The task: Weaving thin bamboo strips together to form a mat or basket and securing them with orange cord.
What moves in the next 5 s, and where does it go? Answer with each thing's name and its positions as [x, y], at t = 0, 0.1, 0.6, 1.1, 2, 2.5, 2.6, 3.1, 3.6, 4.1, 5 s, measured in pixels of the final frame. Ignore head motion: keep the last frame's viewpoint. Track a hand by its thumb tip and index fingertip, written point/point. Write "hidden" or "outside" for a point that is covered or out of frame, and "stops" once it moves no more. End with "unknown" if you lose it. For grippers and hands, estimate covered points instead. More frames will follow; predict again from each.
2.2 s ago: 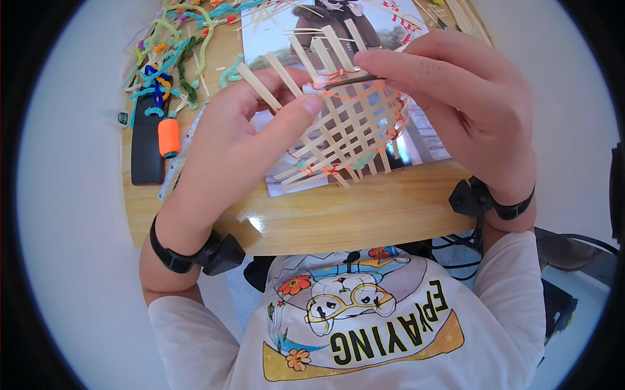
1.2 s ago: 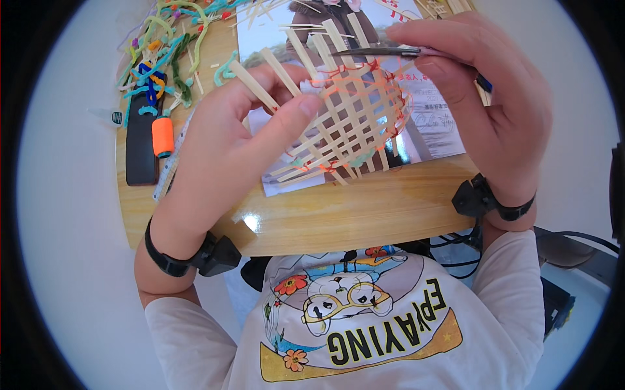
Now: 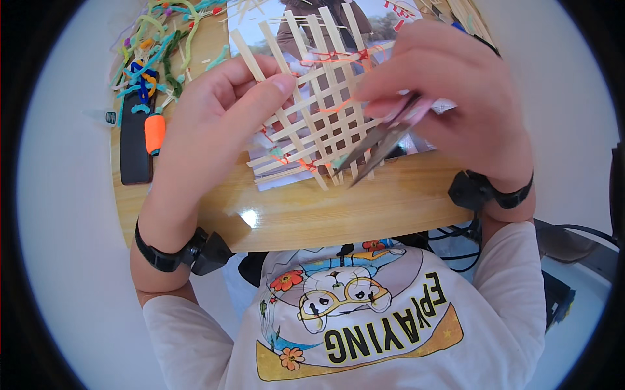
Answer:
woven bamboo strip mat: [330, 109] [329, 109] [325, 106] [340, 133] [331, 116] [333, 116] [333, 115] [336, 118] [335, 126] stops
pink thread snips: [391, 132] [370, 148] [354, 143] [337, 131] [365, 87] [365, 74] [371, 75] [364, 76] [393, 82] [383, 81] [392, 89]
left hand: [285, 81]/[291, 75] [284, 78]/[293, 74] [291, 82]/[299, 76] [307, 103]/[309, 91] [293, 91]/[285, 100] [296, 93]/[292, 98] [296, 93]/[291, 98] [301, 98]/[294, 99] [295, 86]/[297, 100] [292, 86]/[294, 103] [299, 90]/[298, 100]
right hand: [378, 110]/[367, 84] [371, 118]/[360, 93] [358, 113]/[352, 97] [343, 95]/[341, 80] [404, 112]/[398, 74] [404, 115]/[392, 72] [406, 117]/[392, 73] [409, 120]/[390, 76] [412, 126]/[387, 78] [413, 132]/[381, 80] [417, 123]/[380, 80]

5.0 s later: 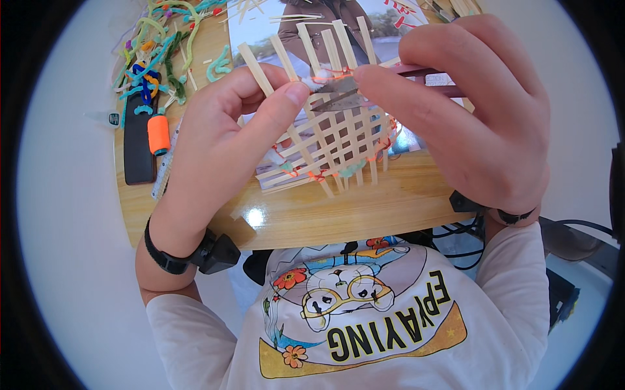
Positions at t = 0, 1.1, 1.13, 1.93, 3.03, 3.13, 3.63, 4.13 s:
woven bamboo strip mat: [334, 123] [333, 123] [333, 124] [334, 90] [334, 62] [338, 61] [340, 79] [341, 85]
pink thread snips: [391, 84] [382, 90] [380, 92] hidden hidden hidden hidden hidden
left hand: [298, 87]/[299, 98] [298, 93]/[300, 86] [299, 96]/[301, 86] [289, 102]/[292, 75] [303, 156]/[319, 165] [310, 156]/[328, 169] [315, 161]/[331, 177] [311, 162]/[341, 176]
right hand: [417, 118]/[377, 75] [415, 131]/[378, 81] [412, 130]/[375, 80] [491, 15]/outside [426, 88]/[416, 75] [415, 95]/[405, 82] [389, 101]/[383, 89] [388, 106]/[383, 90]

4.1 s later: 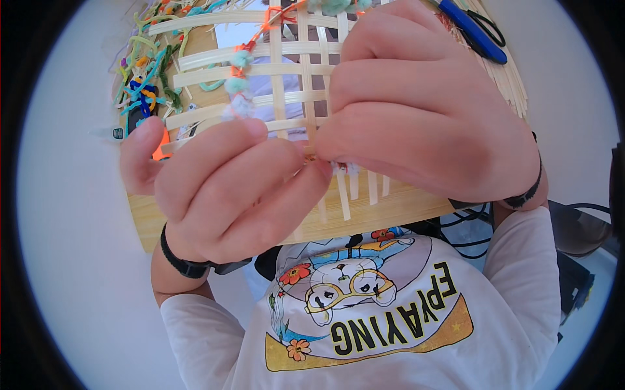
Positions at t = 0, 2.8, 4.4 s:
woven bamboo strip mat: [317, 80] [289, 71] [289, 71]
loose length of orange cord: hidden [517, 23] [439, 109]
left hand: [297, 160]/[320, 171] [293, 137]/[294, 70] [306, 164]/[308, 161]

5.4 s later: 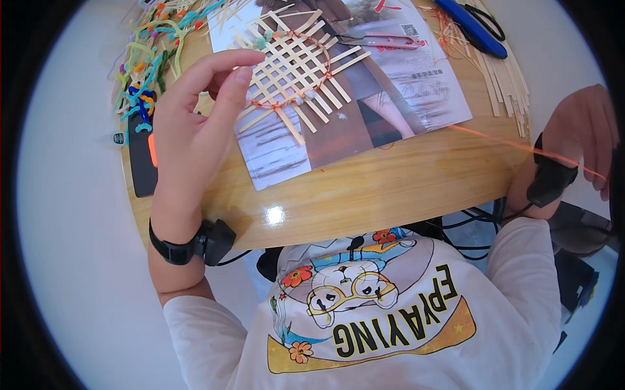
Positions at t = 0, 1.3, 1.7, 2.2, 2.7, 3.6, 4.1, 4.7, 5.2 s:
woven bamboo strip mat: [288, 70] [287, 16] outside outside outside outside outside outside outside
loose length of orange cord: [527, 149] [458, 29] [458, 29] [458, 29] [458, 29] hidden hidden hidden hidden
left hand: [243, 76]/[253, 57] [229, 65]/[236, 55] outside outside outside outside outside outside outside

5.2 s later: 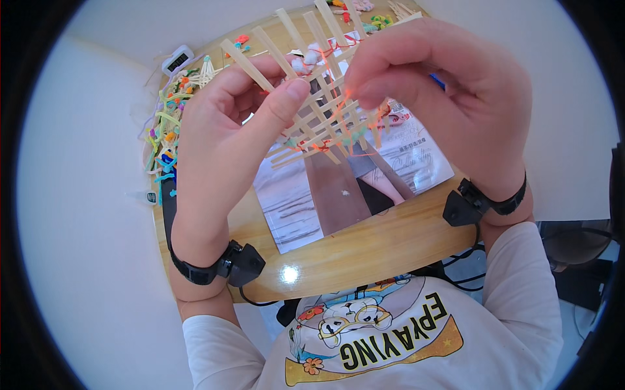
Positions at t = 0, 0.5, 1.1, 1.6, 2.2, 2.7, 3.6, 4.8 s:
woven bamboo strip mat: [327, 97] [329, 103] [325, 92] [326, 89] [324, 87] [329, 101] [324, 104] [336, 114]
left hand: [300, 85]/[289, 72] [297, 87]/[287, 74] [304, 88]/[280, 91] [317, 95]/[291, 95] [313, 92]/[286, 92] [310, 93]/[296, 80] [306, 98]/[288, 73] [313, 101]/[299, 79]
right hand: [368, 83]/[360, 72] [362, 70]/[357, 62] [360, 83]/[359, 81] [348, 81]/[352, 77] [348, 79]/[344, 73] [352, 77]/[354, 70] [358, 124]/[360, 114] [359, 76]/[356, 66]

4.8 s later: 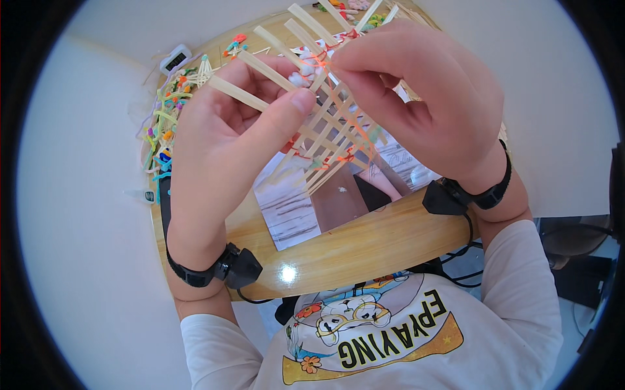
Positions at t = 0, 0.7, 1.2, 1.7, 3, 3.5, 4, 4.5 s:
woven bamboo strip mat: [332, 109] [326, 78] [336, 81] [338, 80] [338, 91] [336, 80] stops
left hand: [309, 96]/[295, 75] [310, 96]/[291, 66] [322, 103]/[302, 60] [322, 98]/[308, 60] [303, 97]/[298, 58] [323, 105]/[300, 52] [334, 110]/[305, 55] [334, 117]/[310, 56]
right hand: [355, 71]/[352, 61] [362, 70]/[362, 69] [371, 60]/[369, 56] [366, 89]/[358, 65] [368, 81]/[369, 57] [367, 70]/[358, 58] [358, 70]/[352, 62] [355, 57]/[358, 52]

